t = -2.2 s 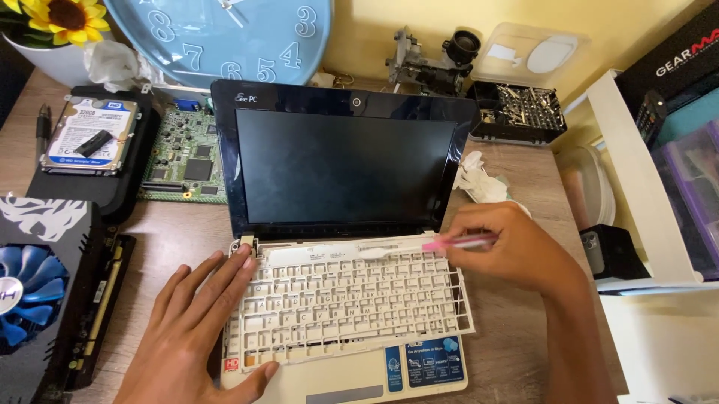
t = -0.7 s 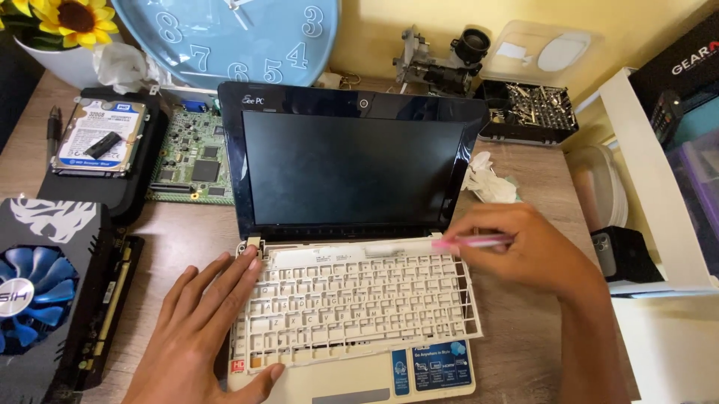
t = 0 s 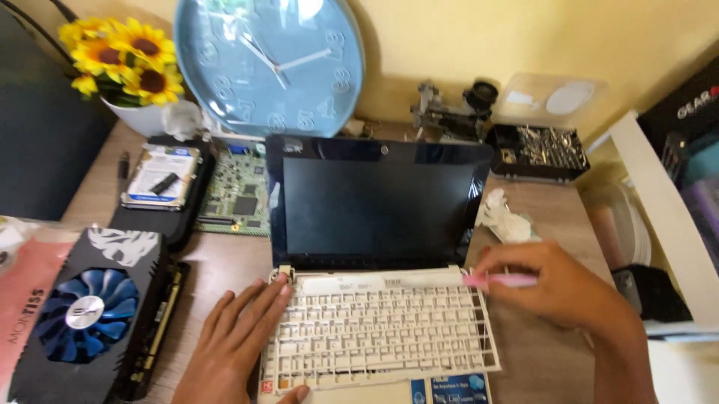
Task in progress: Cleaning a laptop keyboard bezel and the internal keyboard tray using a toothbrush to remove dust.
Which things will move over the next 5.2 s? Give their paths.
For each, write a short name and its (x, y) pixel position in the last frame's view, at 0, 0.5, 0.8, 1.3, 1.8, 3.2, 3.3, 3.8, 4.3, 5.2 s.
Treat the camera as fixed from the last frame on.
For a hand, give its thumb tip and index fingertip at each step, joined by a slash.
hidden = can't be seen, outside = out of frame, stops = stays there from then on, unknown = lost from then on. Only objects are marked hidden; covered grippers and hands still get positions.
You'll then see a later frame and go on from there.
pink and white toothbrush: (466, 281) (467, 283) (468, 273) (474, 276) (485, 276) (504, 289) (506, 287) (529, 289) (530, 286) (523, 285)
left hand: (309, 380)/(292, 286) (304, 397)/(293, 286) (310, 387)/(294, 288) (310, 386)/(294, 288) (296, 379)/(284, 287) (311, 395)/(290, 284) (313, 385)/(291, 284) (307, 379)/(290, 285) stops
right hand: (472, 290)/(466, 290) (471, 287)/(467, 290) (478, 276)/(479, 282) (481, 280)/(480, 288) (496, 281)/(496, 283) (514, 301)/(502, 296) (515, 297)/(511, 296) (537, 295)/(528, 294) (537, 293)/(531, 291) (530, 293)/(525, 292)

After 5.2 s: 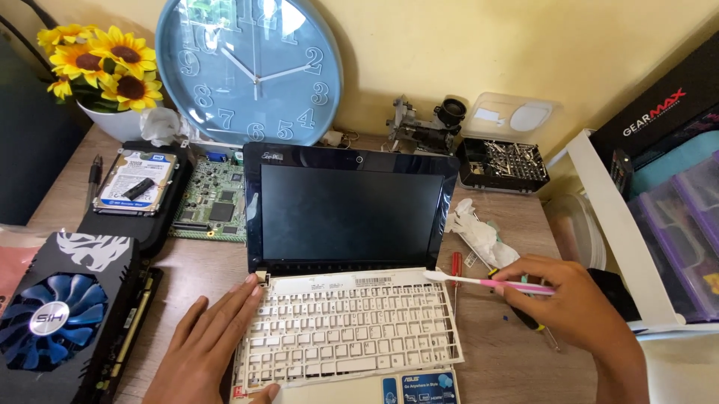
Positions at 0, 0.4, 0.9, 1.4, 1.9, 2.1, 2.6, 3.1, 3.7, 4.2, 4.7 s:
pink and white toothbrush: (489, 283) (483, 282) (504, 285) (503, 283) (512, 317) (513, 327) (515, 335) (505, 338) (475, 329) (438, 323) (314, 299)
left hand: (283, 381)/(264, 286) (283, 381)/(264, 287) (282, 382)/(264, 286) (282, 383)/(264, 288) (282, 385)/(265, 289) (284, 381)/(267, 287) (282, 382)/(266, 287) (284, 383)/(266, 287) (280, 384)/(266, 286) (284, 380)/(268, 283) (283, 387)/(215, 271)
right hand: (495, 290)/(490, 289) (490, 295)/(480, 285) (511, 292)/(506, 294) (510, 288)/(506, 291) (517, 322)/(518, 328) (520, 333)/(518, 334) (528, 337)/(524, 341) (525, 342)/(513, 345) (483, 337)/(482, 338) (444, 329)/(439, 327) (331, 303)/(311, 296)

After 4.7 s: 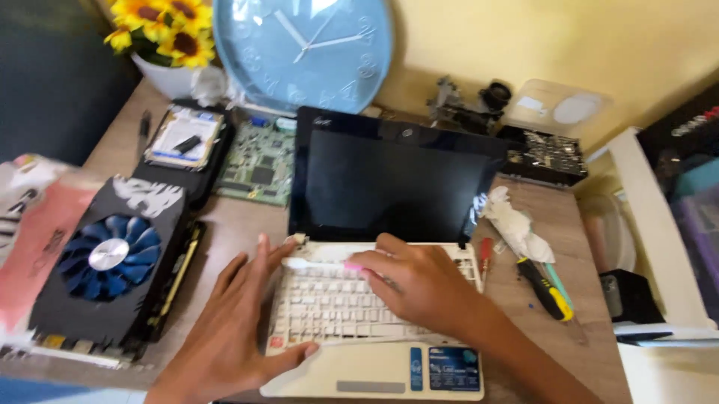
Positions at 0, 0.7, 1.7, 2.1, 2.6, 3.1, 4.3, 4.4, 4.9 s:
pink and white toothbrush: (349, 267) (346, 275) (344, 283) (348, 293) (359, 287) (367, 273) (392, 279) (395, 283) (402, 289)
right hand: (366, 273)/(347, 264) (363, 283)/(344, 273) (363, 291)/(342, 280) (368, 300)/(347, 288) (378, 293)/(356, 283) (388, 279)/(367, 268) (401, 285)/(388, 283) (407, 286)/(389, 281) (415, 291)/(399, 291)

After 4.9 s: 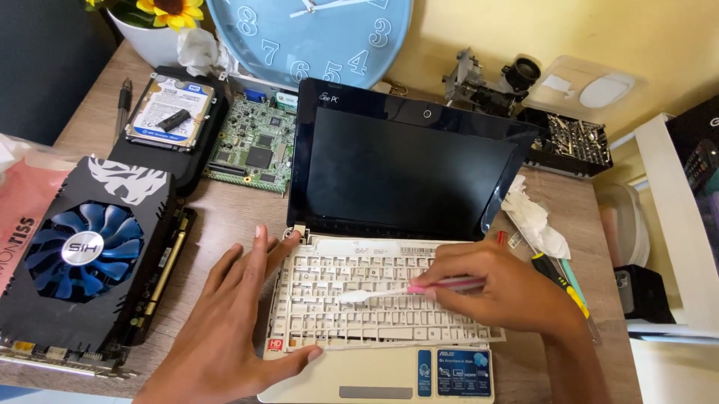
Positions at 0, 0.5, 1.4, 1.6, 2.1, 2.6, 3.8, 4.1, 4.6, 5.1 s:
pink and white toothbrush: (411, 290) (416, 276) (429, 279) (431, 278) (436, 263) (433, 264) (478, 196) (488, 214) (557, 212) (429, 314)
white plastic keyboard bezel grid: (390, 291) (390, 290) (391, 291) (391, 291) (390, 291) (391, 292) (388, 295) (394, 299) (399, 302) (426, 283)
left hand: (320, 351)/(260, 215) (320, 349)/(261, 217) (321, 350)/(262, 217) (321, 350)/(263, 216) (321, 350)/(262, 218) (320, 350)/(263, 217) (305, 364)/(256, 223) (307, 362)/(257, 232) (257, 286)/(294, 253) (304, 309)/(322, 264)
right hand: (426, 293)/(408, 291) (424, 281)/(415, 283) (439, 283)/(426, 285) (441, 285)/(429, 287) (446, 269)/(430, 268) (441, 269)/(430, 271) (467, 235)/(462, 213) (487, 248)/(483, 255) (523, 248)/(509, 256) (447, 341)/(440, 319)

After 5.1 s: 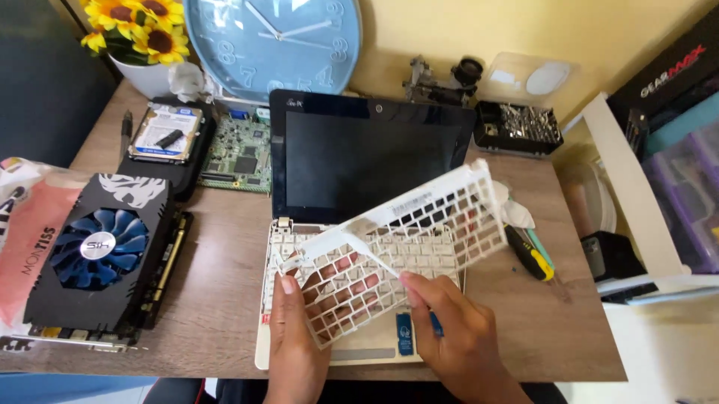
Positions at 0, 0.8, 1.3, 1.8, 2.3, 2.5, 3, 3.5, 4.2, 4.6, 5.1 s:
pink and white toothbrush: (395, 275) (431, 246) (404, 258) (438, 236) (432, 245) (434, 259) (464, 232) (468, 221) (465, 224) (469, 223) (474, 218)
white plastic keyboard bezel grid: (393, 252) (378, 248) (371, 236) (370, 240) (374, 229) (371, 246) (367, 245) (360, 248) stops
left hand: (286, 279)/(304, 248) (269, 282)/(299, 248) (256, 268)/(302, 235) (260, 247)/(307, 217) (284, 175)/(322, 169) (289, 242)/(305, 228) (299, 280)/(305, 255) (295, 279)/(299, 253) (292, 283)/(294, 257) (292, 282)/(294, 255) (294, 280)/(300, 255)
right hand: (413, 297)/(405, 277) (438, 272)/(434, 255) (416, 282)/(407, 269) (443, 256)/(438, 238) (444, 265)/(437, 246) (456, 262)/(446, 243) (467, 257)/(456, 244) (472, 248)/(464, 232) (471, 246)/(460, 230) (477, 246)/(467, 227) (478, 243)/(473, 223)

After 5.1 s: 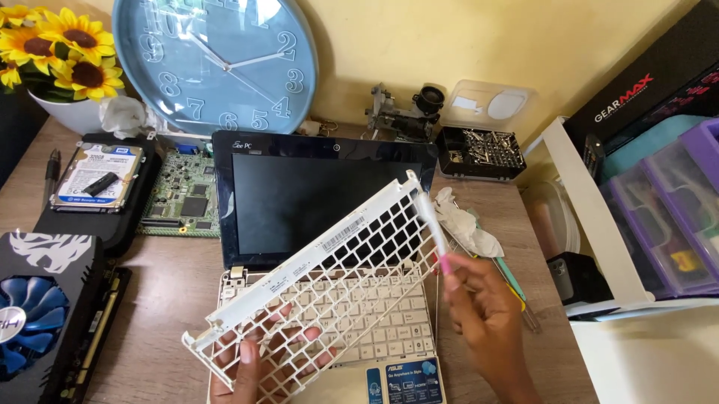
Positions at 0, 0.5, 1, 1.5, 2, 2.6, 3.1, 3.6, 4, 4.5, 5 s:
pink and white toothbrush: (443, 258) (441, 261) (435, 267) (455, 263) (458, 262) (458, 261) (457, 262) (455, 264) (434, 283) (447, 264) (423, 288)
right hand: (448, 286)/(441, 263) (445, 286)/(440, 261) (441, 295)/(433, 271) (459, 291)/(455, 267) (464, 289)/(458, 263) (458, 292)/(451, 269) (454, 295)/(445, 274) (452, 296)/(442, 278) (445, 300)/(435, 279) (443, 296)/(434, 276) (437, 304)/(428, 283)

